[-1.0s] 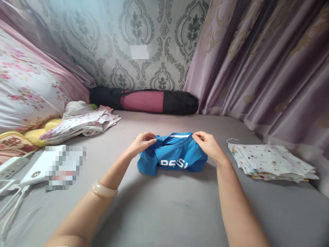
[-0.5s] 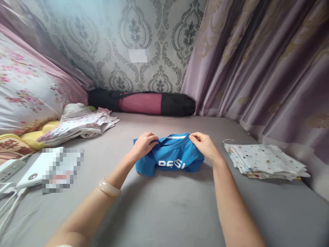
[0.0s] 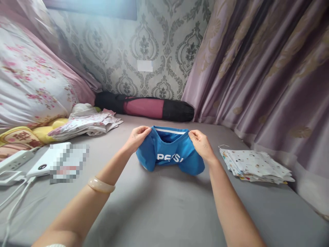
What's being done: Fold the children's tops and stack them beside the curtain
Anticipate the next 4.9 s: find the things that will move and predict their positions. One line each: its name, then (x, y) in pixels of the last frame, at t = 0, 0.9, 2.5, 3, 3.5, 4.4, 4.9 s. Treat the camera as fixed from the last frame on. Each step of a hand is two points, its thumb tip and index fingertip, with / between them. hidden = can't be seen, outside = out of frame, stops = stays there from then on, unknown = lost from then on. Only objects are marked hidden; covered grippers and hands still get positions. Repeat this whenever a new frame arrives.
blue Pepsi T-shirt: (170, 152) (171, 151) (174, 129) (169, 128) (172, 131) (174, 116) (174, 120)
left hand: (154, 128)/(153, 132) (147, 104)/(143, 102) (155, 83)/(151, 81) (158, 80)/(154, 82) (160, 80)/(156, 80) (151, 74)/(152, 77) (147, 74)/(150, 75)
right hand: (188, 132)/(187, 136) (204, 117)/(205, 115) (197, 100)/(198, 103) (202, 88)/(199, 89) (206, 87)/(204, 89) (212, 78)/(208, 83) (212, 81)/(210, 81)

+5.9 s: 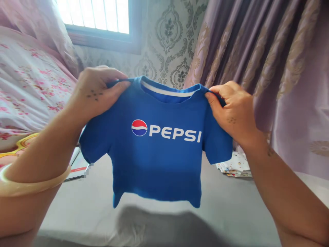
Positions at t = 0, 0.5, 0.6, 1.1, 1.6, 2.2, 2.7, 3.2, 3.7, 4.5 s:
blue Pepsi T-shirt: (158, 146) (164, 164) (164, 164) (165, 166) (163, 166) (162, 169) (163, 170) (163, 169) (162, 168) (163, 165)
left hand: (127, 84)/(128, 81) (148, 122)/(149, 122) (149, 124)/(149, 123) (150, 127)/(150, 127) (151, 130)/(151, 130) (152, 136)/(151, 137) (155, 137)/(153, 138) (154, 135)/(152, 136) (151, 136)/(147, 140) (142, 142)/(138, 142)
right hand: (209, 92)/(204, 94) (183, 124)/(182, 124) (182, 126)/(181, 126) (180, 129)/(179, 130) (176, 133)/(176, 134) (175, 139)/(175, 140) (172, 139)/(173, 140) (173, 138)/(173, 139) (177, 138)/(179, 143) (183, 142)/(186, 144)

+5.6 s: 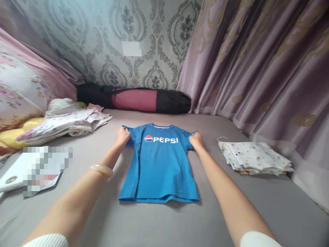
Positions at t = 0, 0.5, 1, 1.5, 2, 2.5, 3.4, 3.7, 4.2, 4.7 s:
left hand: (127, 130)/(129, 132) (126, 131)/(125, 130) (143, 133)/(143, 130) (147, 127)/(148, 125) (145, 124)/(146, 124) (145, 133)/(146, 129) (133, 174)/(125, 181) (124, 181)/(115, 184) (189, 206)/(189, 188) (186, 188)/(185, 179)
right hand: (192, 136)/(191, 135) (198, 137)/(198, 137) (182, 134)/(181, 131) (176, 129)/(175, 127) (176, 126)/(175, 127) (182, 133)/(179, 129) (193, 168)/(192, 170) (192, 171)/(191, 174) (193, 170)/(190, 173) (195, 155)/(190, 150)

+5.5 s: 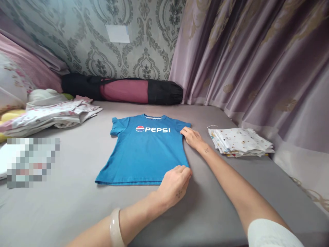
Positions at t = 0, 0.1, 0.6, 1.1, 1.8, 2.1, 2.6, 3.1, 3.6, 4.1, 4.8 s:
left hand: (189, 176)/(191, 179) (191, 180)/(192, 183) (156, 155)/(154, 146) (126, 152)/(123, 144) (111, 166)/(99, 177) (116, 164)/(110, 163) (154, 147)/(152, 137) (148, 127)/(144, 121) (148, 120)/(144, 115) (148, 120)/(144, 115) (145, 127)/(144, 127)
right hand: (185, 135)/(180, 135) (186, 136)/(181, 136) (162, 152)/(160, 142) (176, 145)/(176, 138) (186, 167)/(193, 174) (183, 164)/(183, 164) (158, 145)/(161, 137) (160, 127)/(163, 122) (161, 119)/(164, 116) (160, 119)/(164, 115) (156, 150)/(158, 139)

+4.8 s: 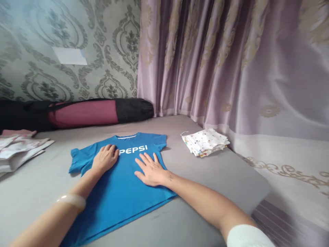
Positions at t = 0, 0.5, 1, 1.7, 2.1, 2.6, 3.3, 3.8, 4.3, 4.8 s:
left hand: (118, 150)/(117, 150) (100, 215)/(113, 199) (116, 207)/(124, 187) (122, 210)/(128, 185) (109, 204)/(112, 183) (100, 195)/(99, 185) (142, 162)/(141, 160) (165, 146)/(163, 143) (166, 148)/(166, 144) (160, 140)/(159, 141)
right hand: (134, 173)/(135, 159) (152, 187)/(147, 171) (150, 191)/(143, 178) (144, 221)/(131, 210) (149, 206)/(139, 195) (162, 185)/(150, 184) (171, 166)/(169, 170) (168, 171)/(171, 176) (165, 178)/(170, 182) (166, 181)/(169, 182)

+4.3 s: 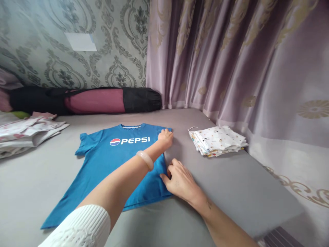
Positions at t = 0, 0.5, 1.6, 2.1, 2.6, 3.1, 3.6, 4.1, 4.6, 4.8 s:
blue Pepsi T-shirt: (126, 165) (127, 165) (120, 167) (118, 166) stops
left hand: (169, 142)/(171, 138) (164, 133)/(163, 134) (141, 136)/(144, 132) (143, 136)/(143, 131) (141, 139)/(146, 131) (142, 136)/(145, 132) (141, 137)/(144, 131) (144, 138)/(148, 131) (147, 139)/(150, 139) (142, 140)/(146, 133)
right hand: (163, 173)/(168, 178) (163, 178)/(166, 179) (156, 190)/(149, 184) (156, 168)/(152, 158) (146, 148)/(148, 140) (148, 133)/(148, 128) (146, 129)/(147, 125) (158, 122)/(155, 119) (154, 123)/(152, 122) (152, 126)/(150, 123)

